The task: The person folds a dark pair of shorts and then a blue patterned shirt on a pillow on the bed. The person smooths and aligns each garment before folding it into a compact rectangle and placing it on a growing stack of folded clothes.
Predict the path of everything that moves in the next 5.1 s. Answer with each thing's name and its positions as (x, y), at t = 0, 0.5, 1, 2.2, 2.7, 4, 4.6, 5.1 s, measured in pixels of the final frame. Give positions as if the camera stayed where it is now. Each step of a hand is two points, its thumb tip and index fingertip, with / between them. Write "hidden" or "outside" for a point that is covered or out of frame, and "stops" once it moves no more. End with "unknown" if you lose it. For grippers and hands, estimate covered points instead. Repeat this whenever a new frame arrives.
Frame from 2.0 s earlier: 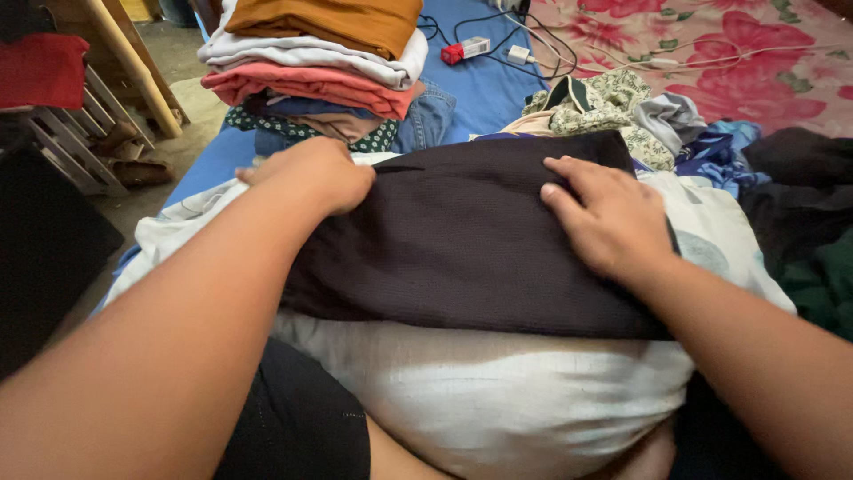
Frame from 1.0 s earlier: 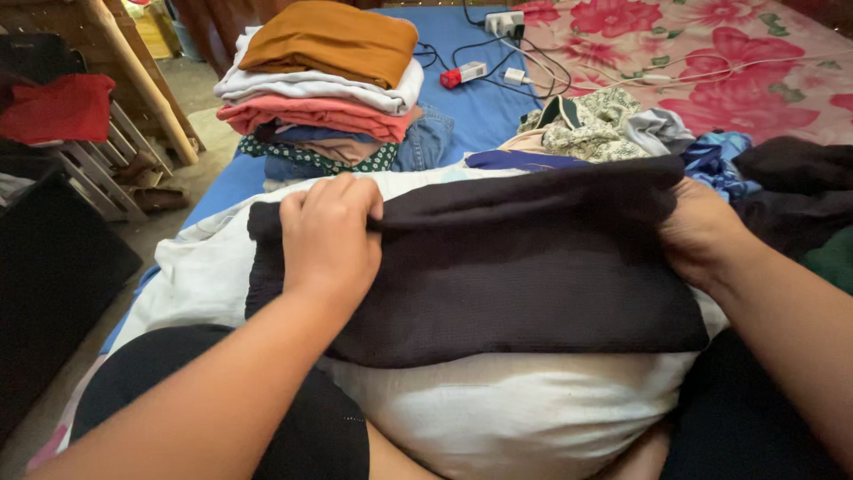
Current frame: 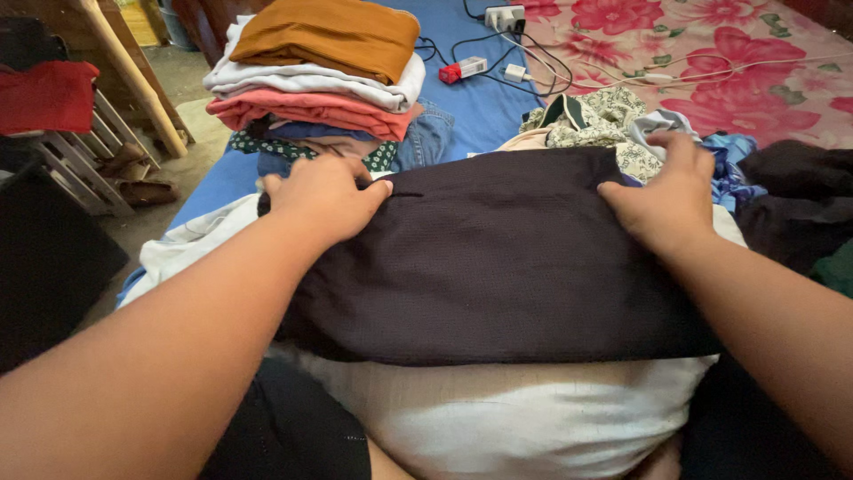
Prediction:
dark shorts: (486, 260) (484, 266) (470, 269) (517, 258) (486, 264) (481, 261) (462, 266) (418, 257)
left hand: (386, 194)/(365, 192) (466, 200)/(459, 170) (320, 212)/(300, 179) (344, 237)/(340, 202) (346, 235)/(343, 201) (342, 234)/(341, 198) (323, 240)/(310, 265) (240, 193)/(263, 219)
right hand: (604, 187)/(660, 130) (515, 197)/(518, 165) (580, 193)/(585, 169) (398, 236)/(404, 198) (550, 211)/(564, 178) (558, 260)/(573, 207) (623, 264)/(652, 215) (429, 173)/(431, 130)

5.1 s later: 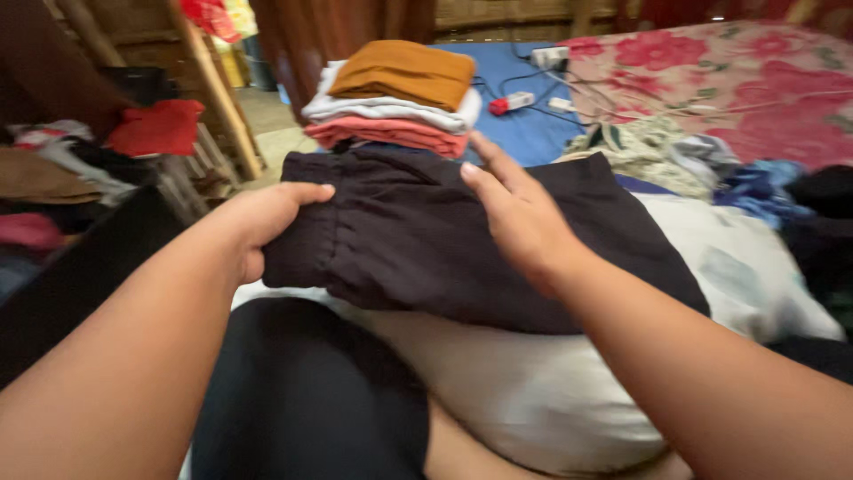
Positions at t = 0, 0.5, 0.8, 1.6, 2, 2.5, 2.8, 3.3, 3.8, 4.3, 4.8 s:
dark shorts: (467, 247) (488, 238) (562, 232) (557, 239) (549, 246) (557, 250) (564, 261) (535, 235) (470, 259) (547, 235) (547, 245)
left hand: (330, 193)/(344, 215) (408, 94)/(416, 112) (550, 103)/(535, 129) (475, 209)/(484, 220) (480, 207)/(443, 168) (508, 186)/(480, 147) (530, 199)/(491, 156) (406, 208)/(411, 219) (327, 203)/(357, 200) (437, 182)/(432, 168) (485, 201)/(459, 170)
right hand: (479, 175)/(480, 144) (533, 153)/(457, 168) (629, 148)/(559, 139) (639, 177)/(597, 170) (611, 197)/(602, 199) (610, 197)/(589, 186) (600, 174)/(577, 184) (565, 153)/(546, 156) (428, 176)/(412, 181) (599, 170)/(566, 177) (595, 162)/(606, 142)

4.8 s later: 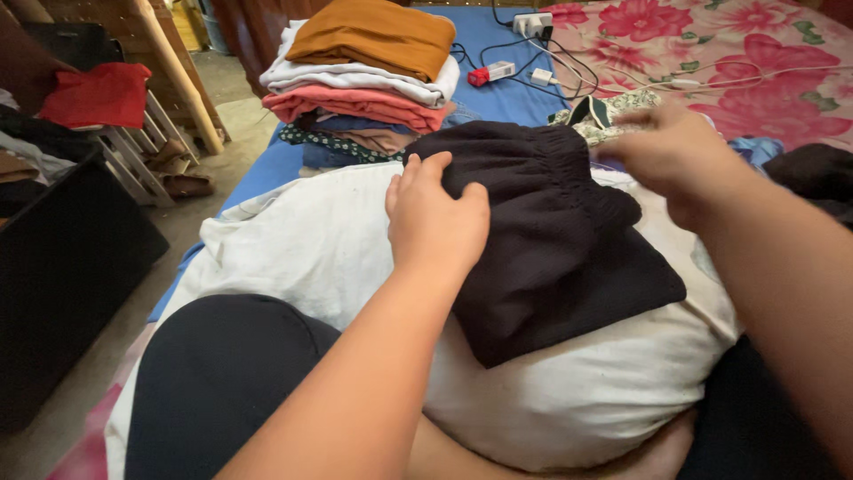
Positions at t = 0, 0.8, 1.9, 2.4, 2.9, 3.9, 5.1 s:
dark shorts: (540, 240) (526, 264) (531, 243) (542, 250) (539, 255) (518, 255) (627, 145)
left hand: (473, 190)/(444, 153) (500, 226)/(479, 177) (544, 308)/(522, 242) (524, 213)/(498, 184) (531, 219)/(496, 169) (475, 218)/(436, 178) outside
right hand: (595, 148)/(606, 125) (499, 200)/(510, 157) (562, 237)/(574, 181) (578, 241)/(617, 195) (583, 212)/(622, 168) (535, 194)/(562, 154) (618, 89)/(546, 96)

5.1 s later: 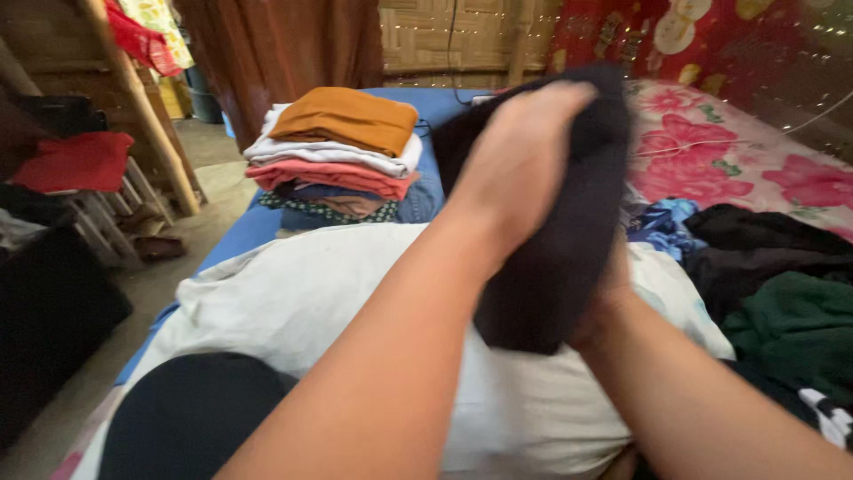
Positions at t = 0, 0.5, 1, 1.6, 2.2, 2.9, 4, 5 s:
dark shorts: (553, 213) (540, 286) (510, 264) (453, 267) (454, 273) (378, 133) (347, 111) (342, 108)
left hand: (576, 89)/(588, 93) (490, 217)/(457, 180) (434, 224)/(470, 232) (415, 290)/(415, 296) (381, 249)/(401, 265) (270, 82)/(324, 91) (268, 113)/(274, 131) (388, 282)/(338, 250)
right hand: (544, 171)/(493, 174) (543, 224)/(477, 229) (627, 228)/(546, 222) (608, 233)/(603, 231) (524, 246)/(498, 258) (447, 143)/(435, 147) (410, 107)/(410, 113) (486, 221)/(481, 218)

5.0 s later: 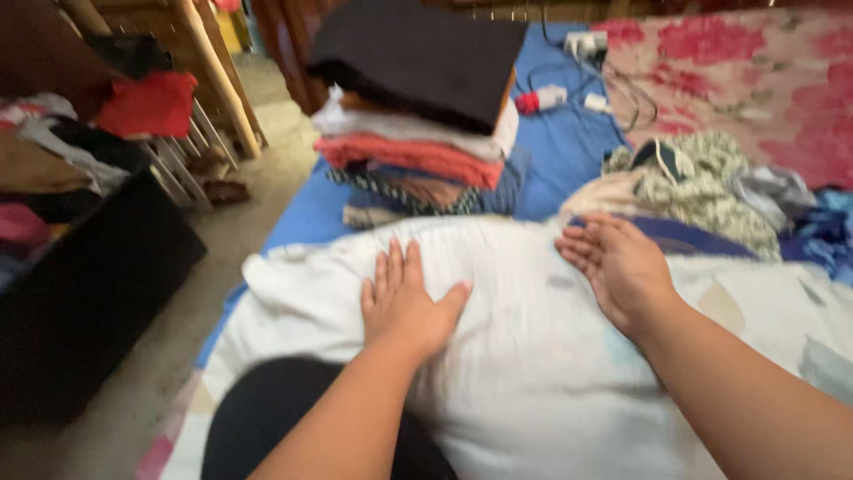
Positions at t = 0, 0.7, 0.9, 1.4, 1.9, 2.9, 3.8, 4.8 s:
blue patterned shirt: (826, 229) (826, 229) (826, 229) (826, 229) (826, 229) (847, 264) (774, 300) (607, 294)
left hand: (464, 290)/(405, 243) (491, 306)/(409, 251) (492, 307)/(409, 252) (489, 311)/(407, 254) (480, 304)/(403, 252) (747, 315)/(679, 256) (693, 313)/(680, 299) (289, 291)/(363, 247)
right hand: (593, 226)/(584, 219) (552, 290)/(546, 272) (553, 292)/(546, 275) (532, 310)/(529, 272) (580, 360)/(581, 310) (797, 288)/(841, 288) (685, 296)/(646, 290) outside/(773, 326)

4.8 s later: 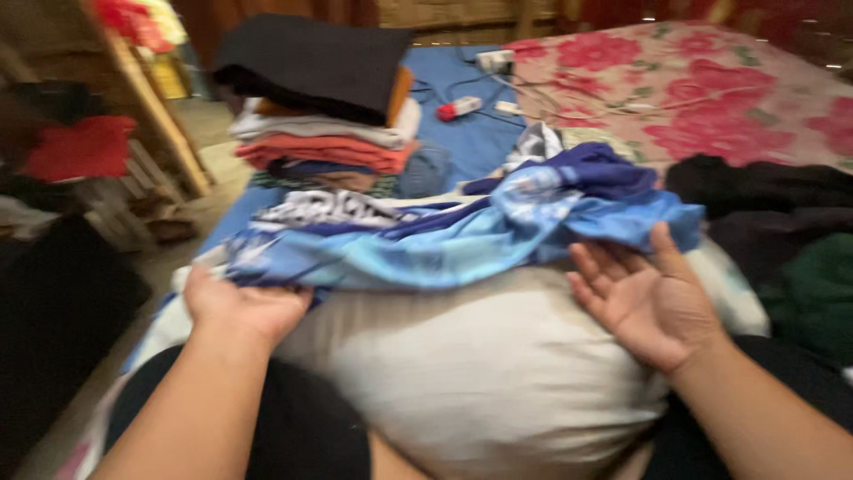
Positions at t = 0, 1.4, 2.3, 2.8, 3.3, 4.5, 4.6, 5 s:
blue patterned shirt: (473, 227) (484, 283) (487, 269) (522, 268) (475, 297) (465, 287) (470, 279) (522, 280)
left hand: (199, 257)/(267, 217) (260, 253)/(230, 233) (517, 316)/(507, 325) (513, 279)/(500, 289) (577, 266)/(533, 221) (393, 120)/(402, 118) (391, 128)/(400, 123) (388, 239)/(384, 244)
right hand: (660, 223)/(605, 234) (719, 260)/(778, 254) (538, 225)/(565, 186) (744, 174)/(698, 181) (635, 263)/(605, 261) (606, 233)/(528, 272) (609, 222)/(559, 223) (798, 185)/(781, 179)

